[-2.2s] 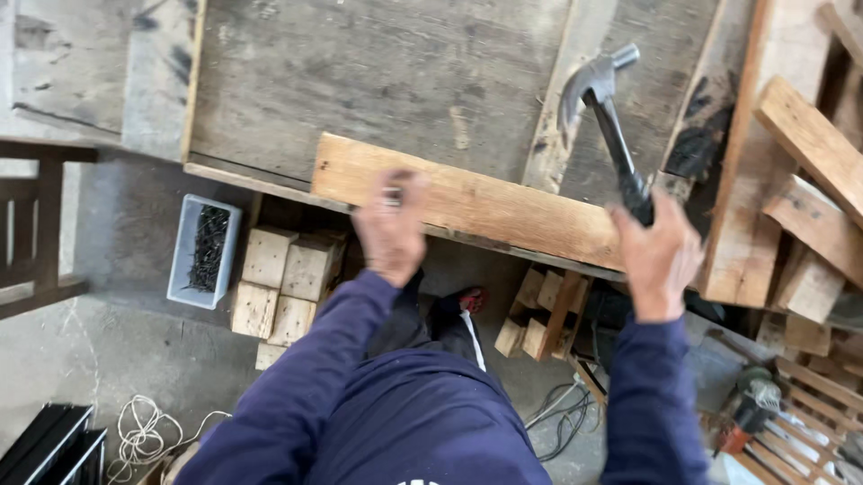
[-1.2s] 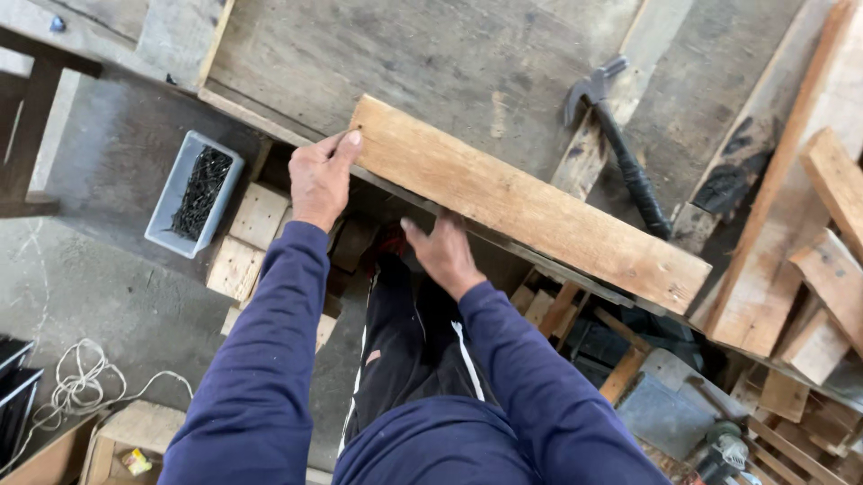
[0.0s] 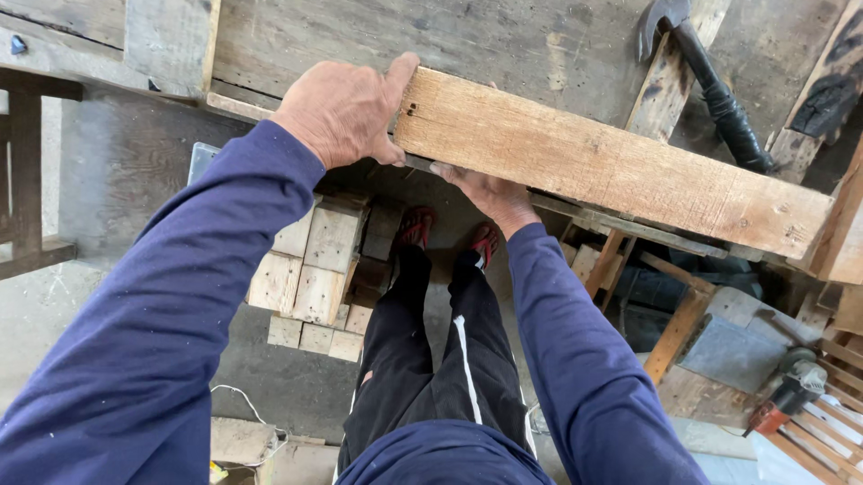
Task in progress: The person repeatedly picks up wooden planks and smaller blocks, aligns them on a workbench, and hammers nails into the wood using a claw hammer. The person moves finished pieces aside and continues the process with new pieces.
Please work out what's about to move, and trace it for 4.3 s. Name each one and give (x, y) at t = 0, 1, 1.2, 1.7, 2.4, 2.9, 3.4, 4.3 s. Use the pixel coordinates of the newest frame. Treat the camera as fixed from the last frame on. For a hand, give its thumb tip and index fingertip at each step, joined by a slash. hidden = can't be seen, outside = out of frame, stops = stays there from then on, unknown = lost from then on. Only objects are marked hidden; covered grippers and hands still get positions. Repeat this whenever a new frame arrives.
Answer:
claw hammer with black taped handle: (705, 74) (705, 74) (705, 74) (705, 74) (705, 74) (667, 68) (717, 82) (542, 232)
handful of dark nails: hidden (370, 134) (372, 134) (418, 186) (479, 258) (597, 178) (468, 114) (457, 120)
left hand: (398, 168)/(401, 50) (402, 126)/(404, 133) (402, 125)/(401, 133) (404, 128)/(395, 128) (483, 214)/(497, 200) (595, 162)/(590, 161) (500, 119)/(490, 110) (478, 127)/(472, 118)
right hand: (424, 161)/(433, 120) (427, 169)/(431, 115) (426, 168)/(424, 115) (421, 163)/(425, 117) (560, 275)/(560, 254) (701, 140)/(724, 114) (692, 200)/(686, 184) (519, 290)/(525, 296)

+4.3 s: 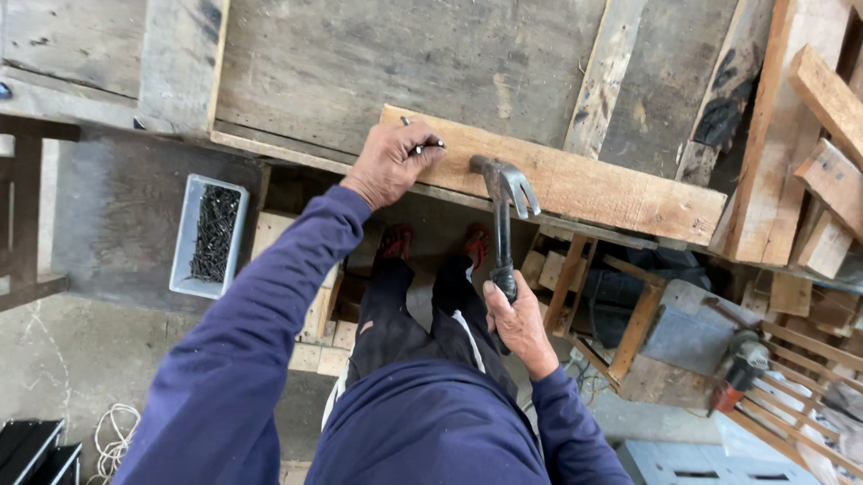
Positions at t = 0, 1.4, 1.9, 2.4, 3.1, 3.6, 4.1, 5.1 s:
claw hammer with black taped handle: (502, 236) (504, 228) (490, 227) (490, 226) (486, 222) (472, 227) (478, 222) (488, 177)
light wooden plank: (550, 179) (550, 179) (550, 179) (550, 179) (538, 174) (537, 173) (536, 168) (536, 156)
handful of dark nails: (423, 147) (428, 150) (314, 90) hidden hidden hidden hidden (369, 150)
left hand: (441, 152)/(435, 145) (435, 157)/(440, 148) (360, 96)/(354, 94) (378, 97)/(367, 107) (368, 85)/(364, 101) (370, 90)/(361, 102) (369, 88)/(361, 102) (346, 122)/(350, 115)
right hand: (486, 285)/(492, 291) (496, 288)/(491, 292) (483, 276)/(482, 284) (483, 274)/(484, 283) (490, 259)/(490, 273) (491, 250)/(486, 260) (512, 259)/(512, 249) (515, 218)/(522, 231)

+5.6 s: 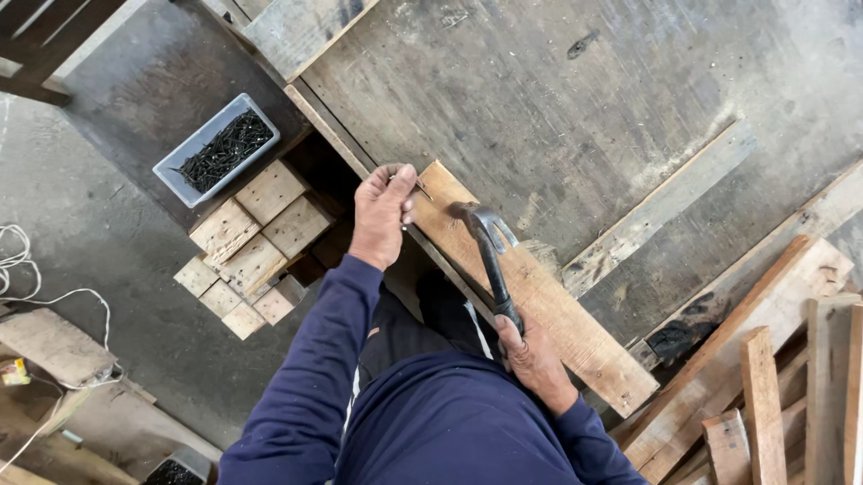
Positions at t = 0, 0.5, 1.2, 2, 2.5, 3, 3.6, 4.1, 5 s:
claw hammer with black taped handle: (494, 269) (497, 271) (556, 252) (540, 185) (528, 194) (519, 198) (527, 195) (595, 194) (614, 219)
light wooden plank: (529, 287) (529, 287) (529, 287) (532, 276) (532, 270) (541, 263) (559, 261) (544, 254) (539, 273)
handful of dark nails: (409, 193) (415, 185) (376, 166) hidden hidden hidden hidden hidden hidden
left hand: (408, 169)/(411, 177) (436, 180)/(424, 176) (404, 153)/(406, 151) (395, 136)/(396, 148) (392, 125)/(395, 139) (395, 126)/(396, 141) (393, 127)/(392, 140) (438, 118)/(425, 137) (485, 287)/(528, 226)
right hand: (497, 321)/(497, 323) (503, 323)/(503, 327) (535, 317)/(527, 305) (555, 238)/(564, 223) (554, 228)/(564, 230) (549, 226)/(565, 231) (560, 241)/(574, 248) (607, 241)/(620, 244) (599, 335)/(587, 320)

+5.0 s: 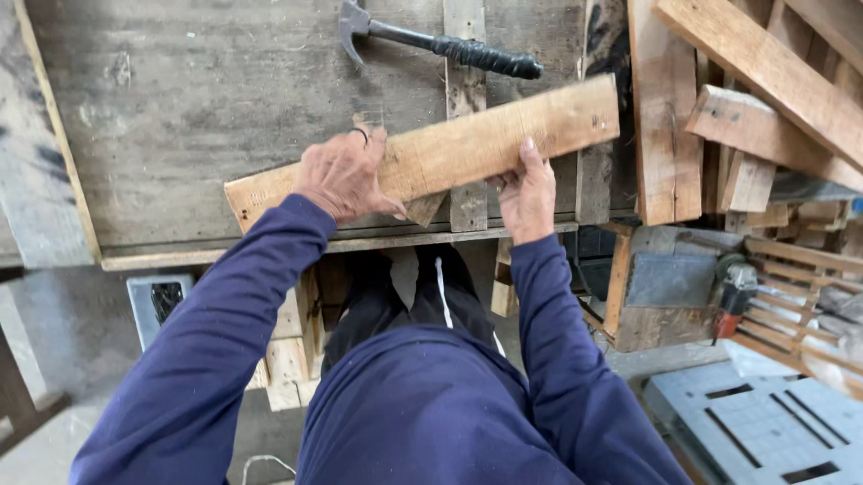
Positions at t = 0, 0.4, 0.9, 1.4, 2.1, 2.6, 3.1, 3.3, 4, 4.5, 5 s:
light wooden plank: (431, 158) (427, 205) (427, 210) (429, 209) (435, 221) stops
handful of dark nails: hidden hidden hidden hidden hidden hidden hidden (348, 161) (326, 153) (334, 180) (381, 216)
tan wooden block: (422, 206) (422, 206) (413, 158) hidden hidden hidden hidden hidden hidden hidden hidden
left hand: (401, 220)/(376, 137) (395, 247)/(384, 161) (397, 249)/(385, 161) (407, 248)/(391, 165) (398, 247)/(382, 182) (409, 243)/(394, 171) (418, 213)/(396, 150) (362, 166)/(361, 153) (342, 154)/(343, 154) (346, 180)/(356, 179) (382, 185)/(382, 185)
right hand: (530, 147)/(516, 144) (514, 216)/(504, 209) (411, 209)/(444, 145) (431, 238)/(441, 188) (421, 231)/(446, 165) (430, 225)/(446, 167) (443, 242)/(468, 195) (450, 238)/(475, 194) (351, 309)/(361, 261) (345, 323)/(344, 296) (481, 77)/(483, 35)

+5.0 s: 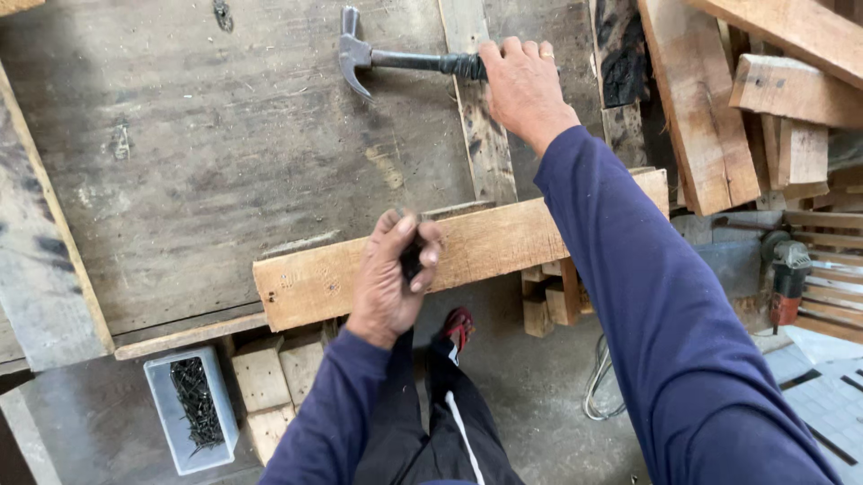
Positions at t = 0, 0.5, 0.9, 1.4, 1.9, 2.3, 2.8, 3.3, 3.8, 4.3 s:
claw hammer with black taped handle: (431, 62) (502, 128) (563, 330) (553, 303) outside outside outside (583, 253) (539, 273) (552, 307)
handful of dark nails: (411, 253) (416, 256) (458, 222) (476, 227) (409, 198) (404, 194) (400, 193) (407, 188) (423, 235) (443, 243)
left hand: (407, 219)/(407, 219) (440, 238)/(434, 239) (482, 230)/(477, 218) (491, 231)/(488, 220) (429, 180)/(432, 185) (419, 177)/(420, 184) (416, 177)/(416, 182) (426, 172)/(423, 169) (452, 235)/(446, 227) (459, 253)/(458, 241)
right hand: (488, 92)/(485, 49) (538, 213)/(542, 199) (556, 394)/(553, 388) (553, 375)/(547, 361) (726, 443)/(681, 398) (804, 422)/(719, 363) outside/(807, 360) (579, 335)/(567, 335) (550, 341)/(548, 346) (554, 382)/(546, 377)

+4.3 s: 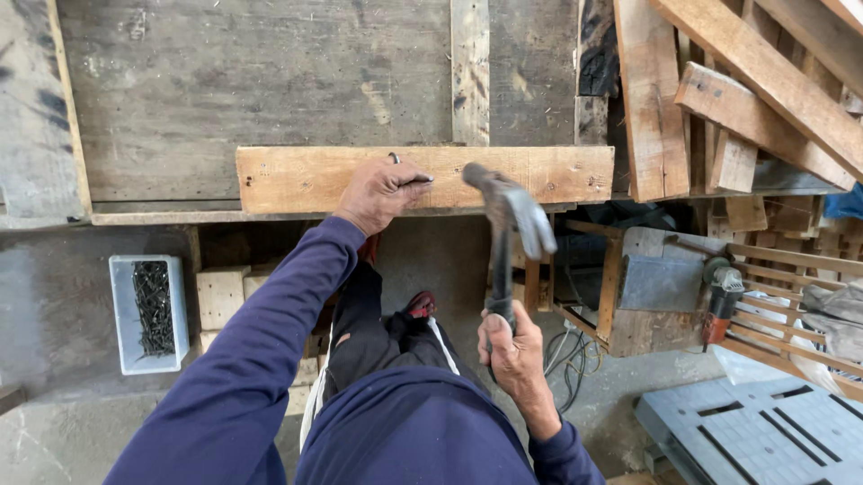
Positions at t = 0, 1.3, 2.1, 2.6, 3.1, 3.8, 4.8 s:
claw hammer with black taped handle: (502, 259) (485, 175) (495, 260) (529, 271) (705, 296) (713, 333) (581, 116)
light wooden plank: (426, 178) (430, 175) (430, 172) (428, 172) (425, 172) (420, 170) (392, 159)
handful of dark nails: (415, 179) hidden hidden hidden (349, 138) hidden hidden
left hand: (428, 190)/(429, 180) (414, 213)/(402, 180) (410, 208)/(396, 183) (414, 209)/(394, 186) (357, 134)/(351, 130) (360, 133)/(360, 131) (374, 164)/(338, 158)
right hand: (490, 315)/(484, 316) (499, 215)/(494, 237) (488, 312)/(484, 320) (508, 333)/(495, 325) (639, 329)/(594, 296) (579, 312)/(540, 286) (575, 157)/(568, 170)

